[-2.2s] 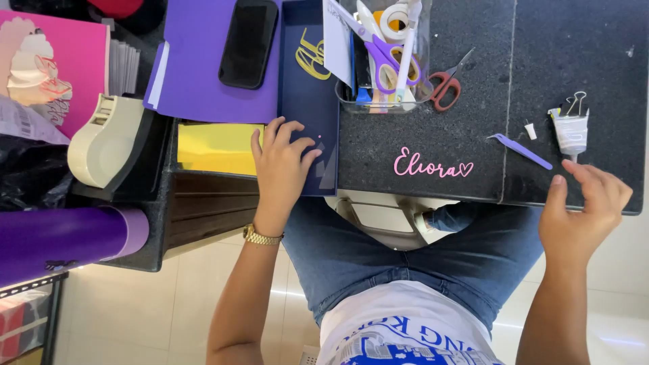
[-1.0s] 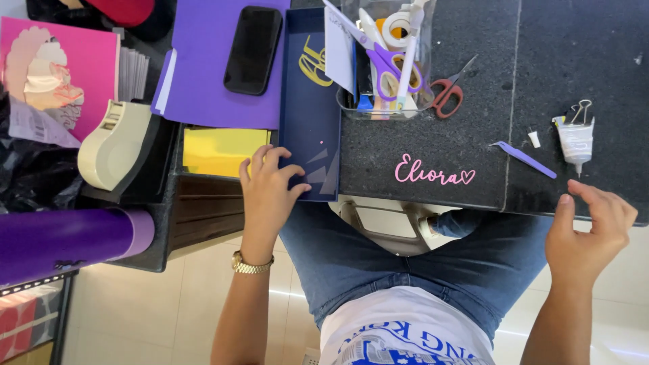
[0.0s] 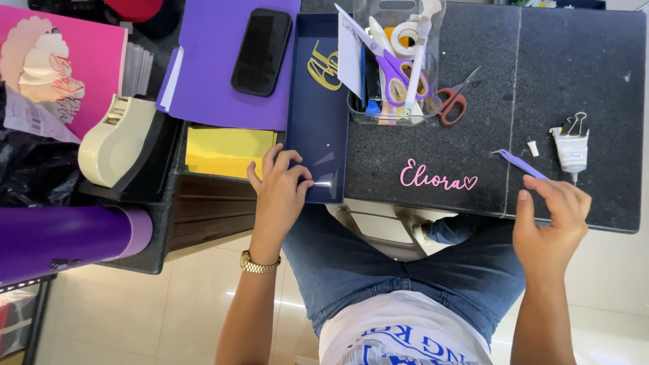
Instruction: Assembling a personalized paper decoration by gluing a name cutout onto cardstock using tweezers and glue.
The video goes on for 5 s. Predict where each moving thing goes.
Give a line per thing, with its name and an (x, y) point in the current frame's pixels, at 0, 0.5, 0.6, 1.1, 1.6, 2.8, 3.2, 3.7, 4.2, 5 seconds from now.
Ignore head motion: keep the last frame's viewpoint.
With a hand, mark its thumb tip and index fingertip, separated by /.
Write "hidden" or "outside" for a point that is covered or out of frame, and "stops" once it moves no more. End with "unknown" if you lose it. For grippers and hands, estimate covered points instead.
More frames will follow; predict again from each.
small red-handled scissors: (454, 97) (454, 97) (454, 97) (462, 88) (508, 106) (496, 310) (495, 306) (491, 298) (493, 285) (484, 276)
triangular clear plastic piece: (323, 182) (318, 183) (319, 183) (323, 162) (397, 182) (533, 289) (528, 276) (524, 274) (517, 244) (502, 232)
left hand: (308, 181)/(309, 184) (308, 182)/(311, 184) (309, 182)/(311, 188) (315, 172)/(322, 164) (379, 190)/(400, 187) (500, 276)/(498, 275) (491, 268)/(491, 269) (493, 259)/(489, 262) (492, 239)/(490, 246) (481, 234)/(476, 247)
right hand: (528, 191)/(526, 181) (515, 188)/(513, 177) (515, 185)/(513, 174) (444, 101)/(453, 98) (504, 116)/(513, 94) (468, 331)/(488, 273) (466, 326)/(486, 268) (461, 311)/(488, 262) (465, 298)/(486, 249) (458, 291)/(477, 244)

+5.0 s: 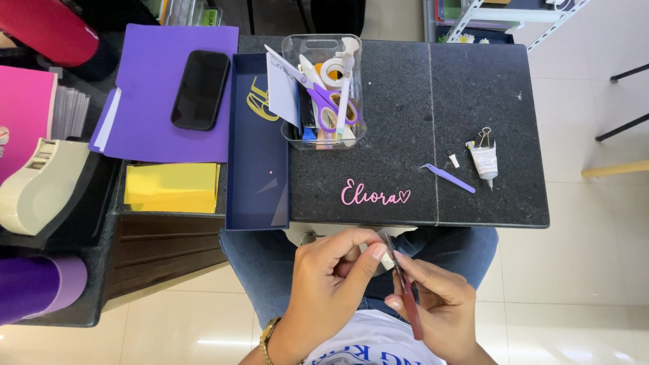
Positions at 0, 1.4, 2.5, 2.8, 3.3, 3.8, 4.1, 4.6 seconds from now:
small red-handled scissors: (404, 285) (396, 282) (293, 229) (307, 199) (167, 165) (174, 217) (246, 235) (408, 151)
triangular clear plastic piece: (384, 241) (381, 247) (347, 243) (323, 220) (286, 186) (254, 156) stops
left hand: (382, 245)/(381, 257) (377, 237)/(390, 238) (325, 242)/(330, 239) (279, 236)/(285, 232) (222, 254)/(220, 249) (246, 258)/(211, 260) (292, 256)/(264, 249) (345, 252)/(349, 252)
right hand: (384, 302)/(395, 255) (381, 291)/(385, 253) (333, 246)/(339, 218) (349, 215)/(362, 188) (237, 155)/(221, 151) (248, 229)/(243, 203) (286, 250)/(288, 224) (413, 171)/(414, 156)

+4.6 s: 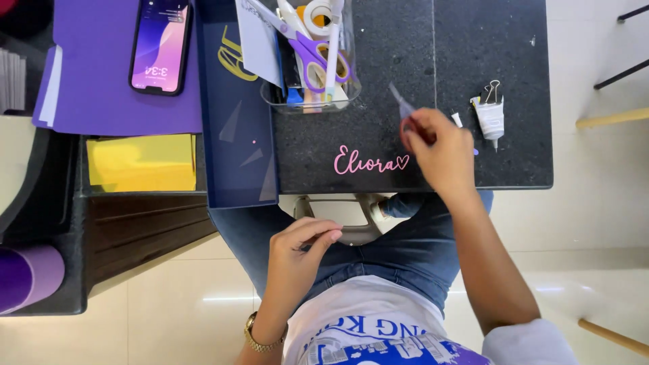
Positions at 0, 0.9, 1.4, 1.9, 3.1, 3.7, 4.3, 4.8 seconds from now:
small red-handled scissors: (409, 117) (410, 90) stops
purple tweezers: (475, 152) (446, 140) (416, 254) (405, 259) (389, 244) (396, 245) (401, 235) (402, 294)
thin clear plastic strip: hidden hidden (393, 250) (393, 256) (382, 230) (384, 233) hidden hidden
left hand: (337, 232)/(341, 232) (355, 227)/(355, 223) (397, 263)/(387, 254) (396, 268)/(390, 263) (382, 242)/(382, 234) (377, 240)/(383, 234) (406, 255)/(400, 236) (392, 291)/(407, 299)
right hand: (410, 135)/(412, 118) (446, 144)/(445, 137) (423, 258)/(413, 249) (417, 263)/(404, 256) (389, 250)/(389, 247) (391, 250)/(391, 244) (402, 240)/(400, 237) (407, 291)/(395, 296)

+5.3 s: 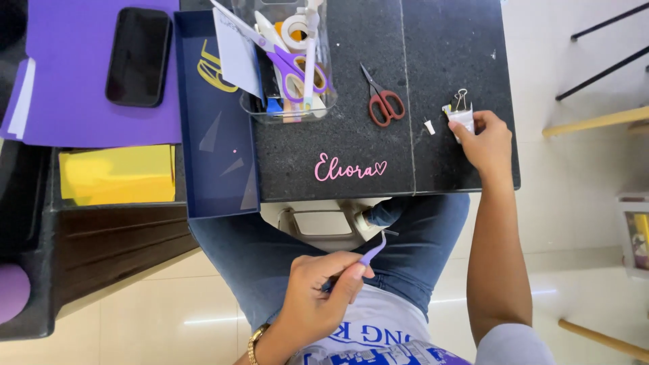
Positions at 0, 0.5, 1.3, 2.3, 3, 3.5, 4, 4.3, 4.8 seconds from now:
purple tweezers: (367, 258) (379, 269) (386, 287) (388, 288) (369, 280) (340, 254) (348, 268) (375, 266) (450, 230)
glue tube with binder clip: (461, 123) (559, 266) (504, 293) (496, 295) (468, 151) (481, 133) (475, 139) stops
pink "Eliora" name cutout: (350, 169) (350, 169) (350, 169) (350, 169) (350, 169) (350, 169) (350, 169) (350, 169) (354, 185)
thin clear plastic strip: (389, 232) (395, 244) (406, 264) (407, 264) (379, 255) (348, 228) hidden hidden hidden
left hand: (361, 264)/(371, 278) (374, 278)/(383, 282) (383, 296)/(388, 297) (388, 292)/(393, 296) (365, 287)/(380, 300) (336, 255)/(347, 277) (350, 274)/(346, 297) (370, 273)/(390, 298) (345, 202)/(347, 186)
right hand: (453, 124)/(466, 123) (582, 283)/(580, 248) (530, 310)/(535, 274) (519, 308)/(530, 277) (459, 152)/(465, 155) (472, 142)/(474, 136) (351, 269)/(347, 281) (383, 259)/(371, 270) (452, 231)/(445, 230)

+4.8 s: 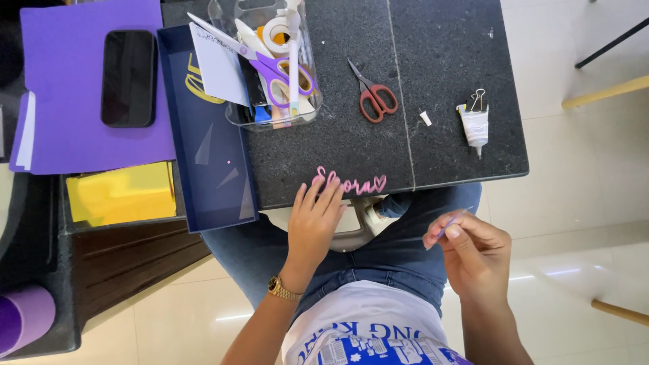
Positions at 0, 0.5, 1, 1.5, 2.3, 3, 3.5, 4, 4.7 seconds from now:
purple tweezers: (447, 228) (439, 231) (386, 247) (379, 248) (380, 250) (383, 248) (381, 250) (379, 252) (385, 255)
pink "Eliora" name cutout: (350, 186) (340, 176) (360, 203) (358, 203) (359, 206) (356, 208) (354, 211) (350, 218) (344, 221)
thin clear plastic strip: hidden (456, 209) (388, 232) (380, 233) (383, 235) (385, 234) (385, 235) (381, 239) (376, 241)
left hand: (342, 204)/(342, 187) (329, 195)/(328, 182) (357, 230)/(346, 202) (355, 236)/(344, 209) (353, 243)/(344, 213) (352, 244)/(343, 213) (363, 249)/(343, 212) (362, 249)/(339, 211) (357, 242)/(333, 208)
right hand: (449, 229)/(442, 227) (444, 226)/(437, 227) (390, 254)/(385, 247) (383, 254)/(381, 246) stops

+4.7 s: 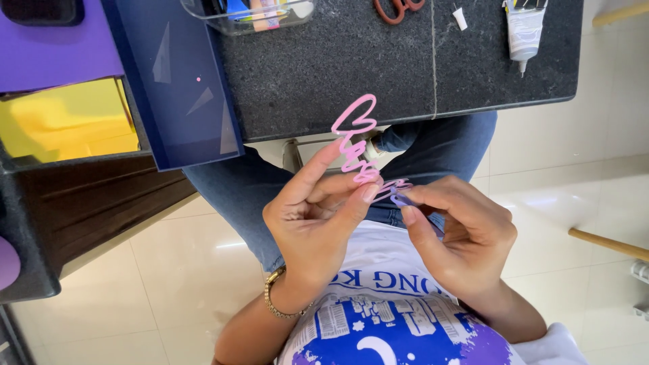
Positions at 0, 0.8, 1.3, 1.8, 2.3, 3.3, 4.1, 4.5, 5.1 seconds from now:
purple tweezers: (408, 203) (480, 184) (480, 179) (461, 192) (457, 187) (479, 179) (537, 214) (512, 236) (505, 232)
pink "Eliora" name cutout: (360, 160) (418, 170) (440, 169) (442, 170) (430, 166) (418, 157) (447, 233) (450, 234) (441, 230)
thin clear plastic strip: (398, 186) hidden hidden hidden hidden hidden (404, 197) (420, 208) (412, 209)
left hand: (373, 187)/(341, 142) (400, 221)/(376, 156) (376, 217)/(380, 184) (386, 208)/(388, 205) (383, 204)/(387, 203) (379, 206)/(380, 197) (377, 239)/(379, 242) (386, 248)/(399, 256) (373, 268)/(374, 262)
right hand: (407, 206)/(408, 193) (428, 195)/(422, 177) (422, 186)/(430, 172) (409, 200)/(426, 182) (400, 189)/(413, 194) (451, 188)/(414, 171) (560, 303)/(480, 230) (458, 243)/(434, 239) (444, 235)/(432, 228)

